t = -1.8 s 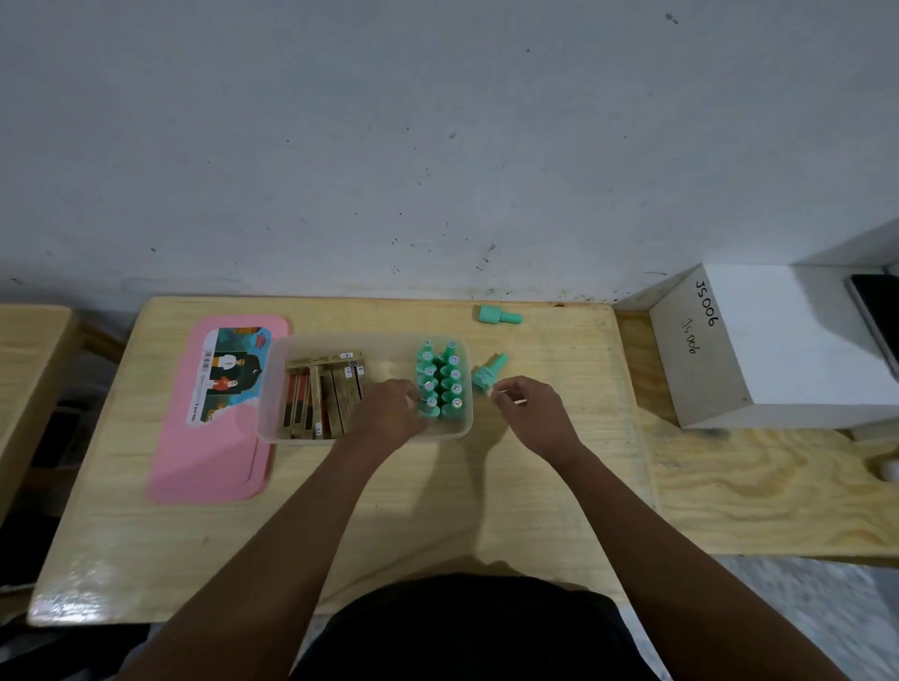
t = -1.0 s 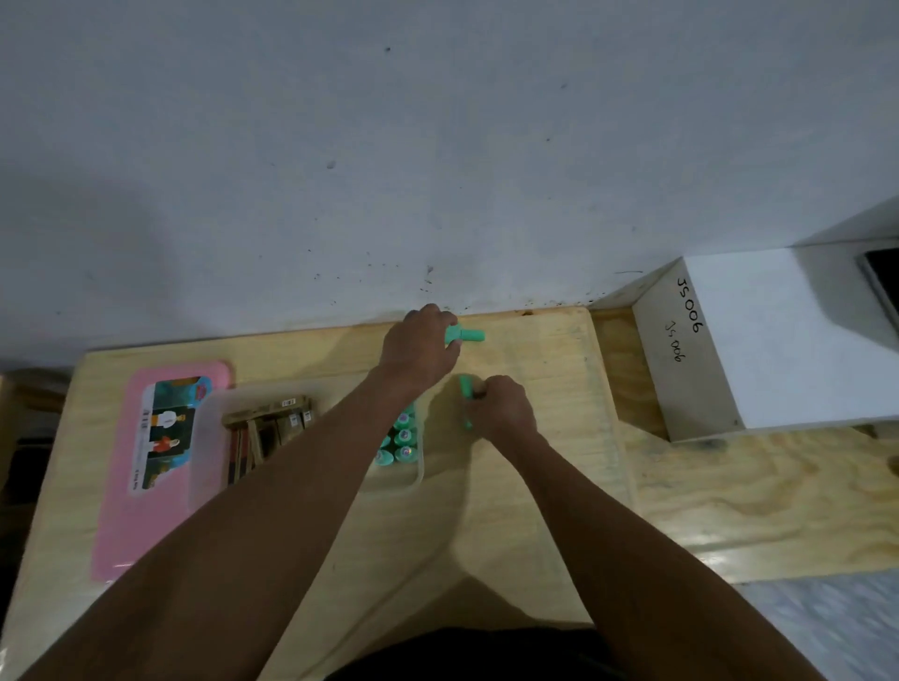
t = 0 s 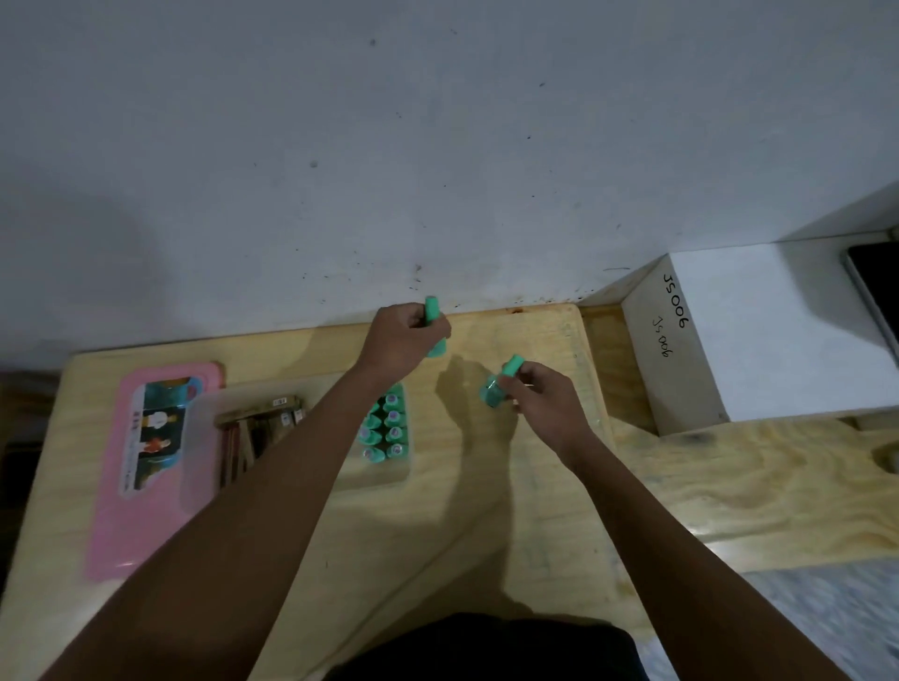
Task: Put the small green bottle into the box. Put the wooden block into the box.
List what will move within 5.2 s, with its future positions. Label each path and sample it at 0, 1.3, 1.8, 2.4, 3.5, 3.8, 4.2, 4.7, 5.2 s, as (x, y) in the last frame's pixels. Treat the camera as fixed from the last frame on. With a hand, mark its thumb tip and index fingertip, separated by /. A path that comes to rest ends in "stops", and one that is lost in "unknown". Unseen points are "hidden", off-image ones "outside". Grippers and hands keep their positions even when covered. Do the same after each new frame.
small green bottle: (434, 326) (343, 462) (363, 463) (370, 469) (372, 477) stops
small green bottle: (501, 381) (391, 462) (390, 462) (393, 472) stops
left hand: (446, 319)/(447, 329) (347, 471)/(342, 449) (364, 473)/(364, 456) (375, 482)/(364, 469) (305, 450)/(300, 438) (202, 449)/(180, 434) (188, 456)/(193, 444) (189, 456)/(193, 439) (190, 453)/(199, 439)
right hand: (502, 375)/(501, 370) (391, 468)/(402, 462) (401, 457)/(400, 440) (410, 454)/(415, 439) (403, 437)/(410, 411) (373, 430)/(370, 405) (276, 460)/(275, 455) (239, 441)/(247, 407) (202, 438)/(223, 433)

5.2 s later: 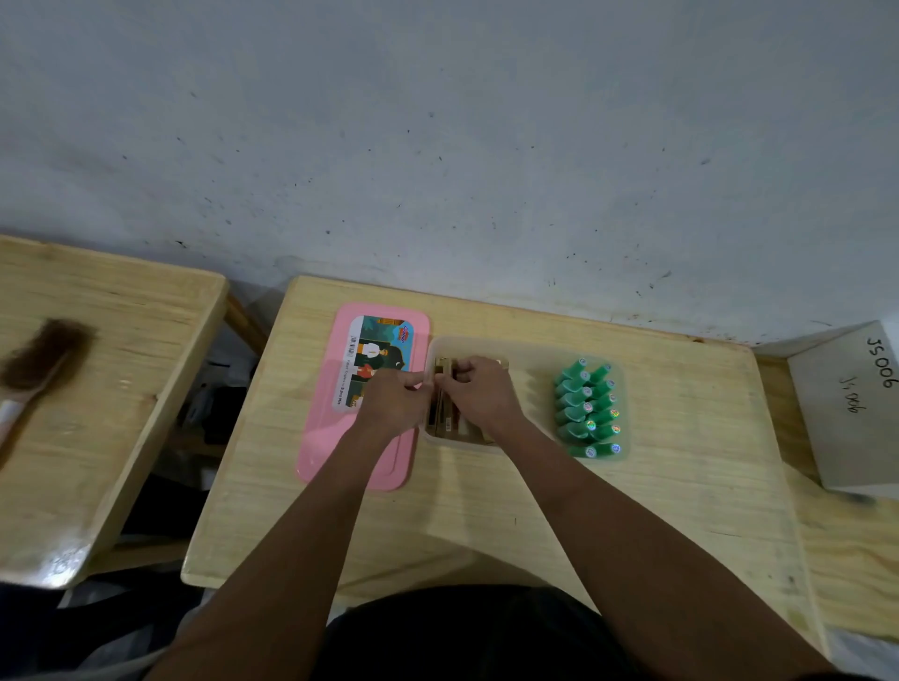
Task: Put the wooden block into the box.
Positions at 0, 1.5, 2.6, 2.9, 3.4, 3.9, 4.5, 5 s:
slim wooden block with red stripe: hidden hidden hidden hidden (445, 393) (444, 396) (475, 380) (464, 397)
right hand: (439, 373)/(450, 375) (477, 384)/(478, 382) (428, 392)/(437, 392) (436, 392)/(440, 383) (456, 381)/(448, 376) (442, 376)/(448, 350) (492, 388)/(503, 389) (488, 372)/(489, 377)

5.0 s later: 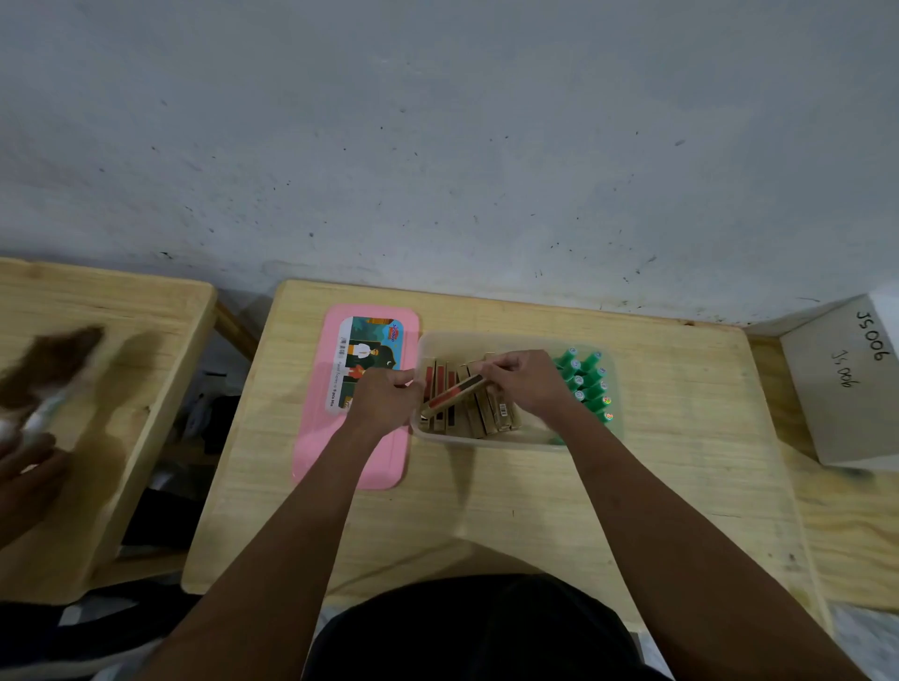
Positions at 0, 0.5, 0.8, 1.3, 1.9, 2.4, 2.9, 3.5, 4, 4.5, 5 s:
slim wooden block with red stripe: (455, 392) (447, 378) (430, 389) stops
slim wooden block with red stripe: hidden hidden hidden hidden (489, 382) (480, 376) (475, 378) (466, 387) (453, 391) (439, 387) (439, 392)
right hand: (477, 366)/(479, 371) (460, 391)/(470, 390) (431, 406)/(431, 402) (438, 394)/(430, 390) (484, 388)/(501, 368) (488, 381)/(468, 379) (480, 372)/(464, 373) (476, 382)/(484, 369) (448, 381)/(467, 347) (438, 383)/(437, 370) (471, 410)/(471, 398)

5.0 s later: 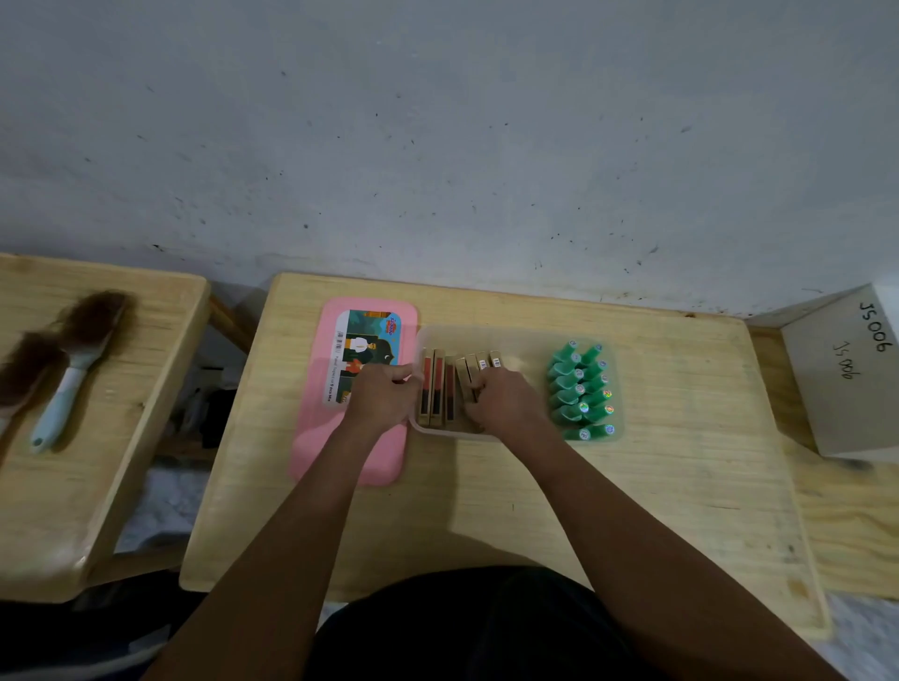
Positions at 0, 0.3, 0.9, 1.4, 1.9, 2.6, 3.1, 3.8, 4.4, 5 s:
slim wooden block with red stripe: (465, 382) (469, 378) (473, 381) (481, 375) (482, 366) (485, 370) (457, 381) (450, 388) stops
right hand: (470, 404)/(470, 392) (469, 398)/(480, 383) (473, 403)/(485, 381) (483, 389)/(486, 402) (503, 365)/(488, 372) (488, 372)/(474, 379) (463, 380)/(461, 405) (464, 383)/(461, 402) (491, 396)/(495, 387) (474, 398)/(486, 386)

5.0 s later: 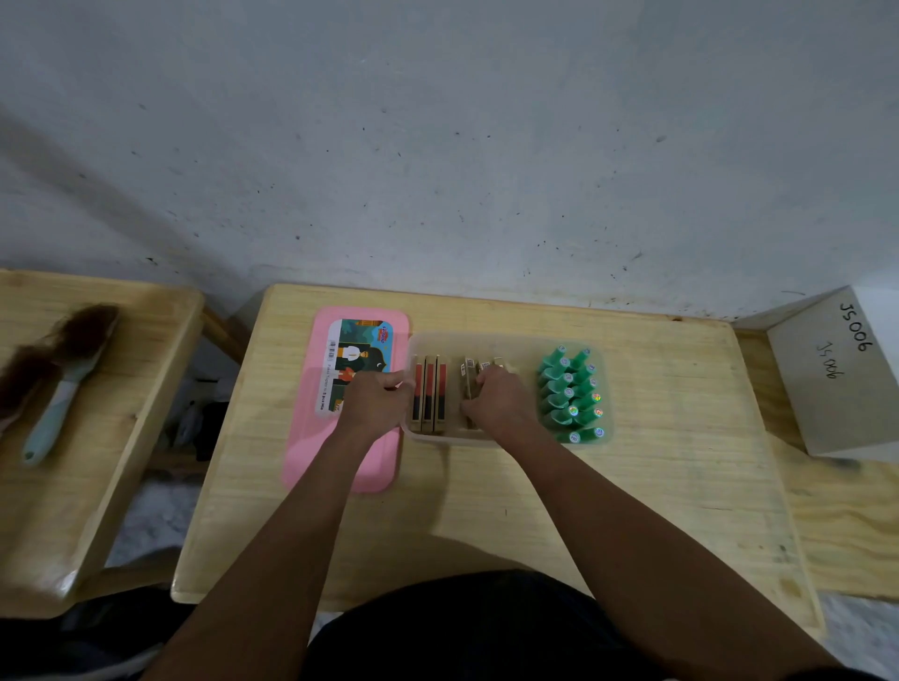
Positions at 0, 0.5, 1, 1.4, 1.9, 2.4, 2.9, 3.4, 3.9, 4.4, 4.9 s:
slim wooden block with red stripe: (469, 383) (466, 387) (465, 392) (451, 397) (451, 396) (451, 395) (451, 395) hidden hidden hidden hidden
slim wooden block with red stripe: (484, 370) (484, 370) (484, 370) (484, 370) (484, 370) (476, 379) (473, 381) (452, 394) stops
slim wooden block with red stripe: (498, 370) (498, 370) (498, 370) (498, 370) (498, 370) (498, 370) (498, 370) (498, 370) (498, 370) (486, 381) (470, 402)
right hand: (466, 404)/(477, 392) (479, 395)/(464, 383) (471, 397)/(466, 402) (456, 397)/(449, 407) (450, 389)/(451, 394) (486, 388)/(493, 394) (470, 378)/(476, 372) (455, 386)/(450, 387) (465, 386)/(456, 401) (484, 397)/(496, 373) (484, 391)/(477, 391)

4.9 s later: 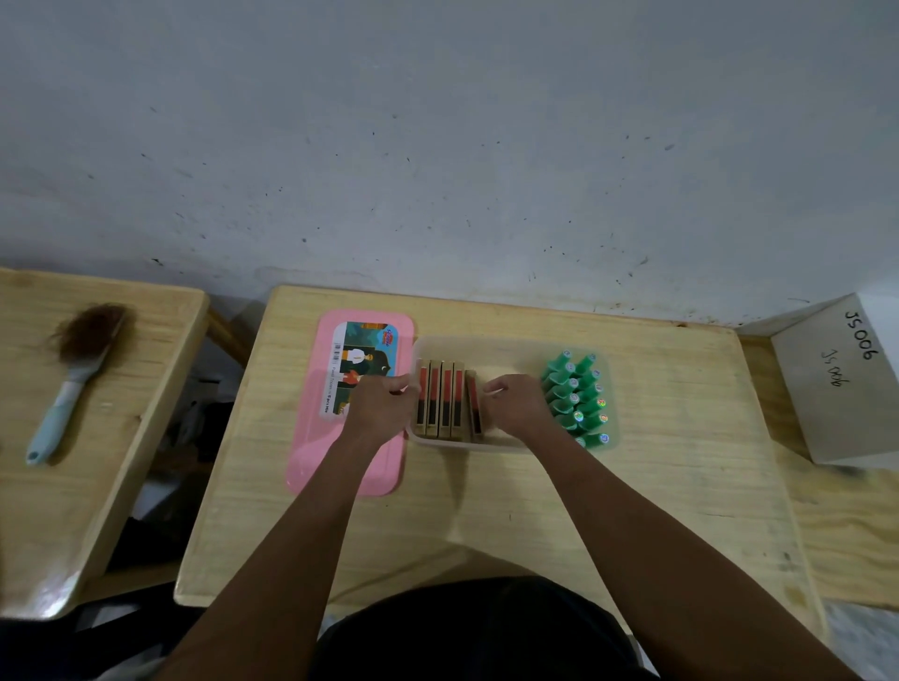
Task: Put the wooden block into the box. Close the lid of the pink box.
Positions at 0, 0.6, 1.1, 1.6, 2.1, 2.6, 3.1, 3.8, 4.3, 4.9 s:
pink lid with picture sticker: (350, 399) (350, 399) (350, 399) (350, 399) (355, 405) (360, 406) (353, 311) (488, 383) (524, 376) (565, 422)
left hand: (413, 386)/(406, 373) (413, 385)/(405, 374) (414, 384)/(404, 374) (351, 426)/(307, 412) (349, 431)/(295, 415) (329, 409)/(296, 404) (291, 310)/(285, 310) (428, 367)/(428, 362) (471, 352)/(468, 357) (455, 371)/(460, 368)
right hand: (489, 395)/(482, 395) (463, 384)/(471, 384) (464, 386)/(474, 381) (434, 448)/(439, 446) (433, 449)/(439, 446) (433, 448)/(440, 448) (576, 405)/(580, 397) (589, 401)/(591, 390) (604, 363)/(613, 345) (600, 361)/(582, 347)

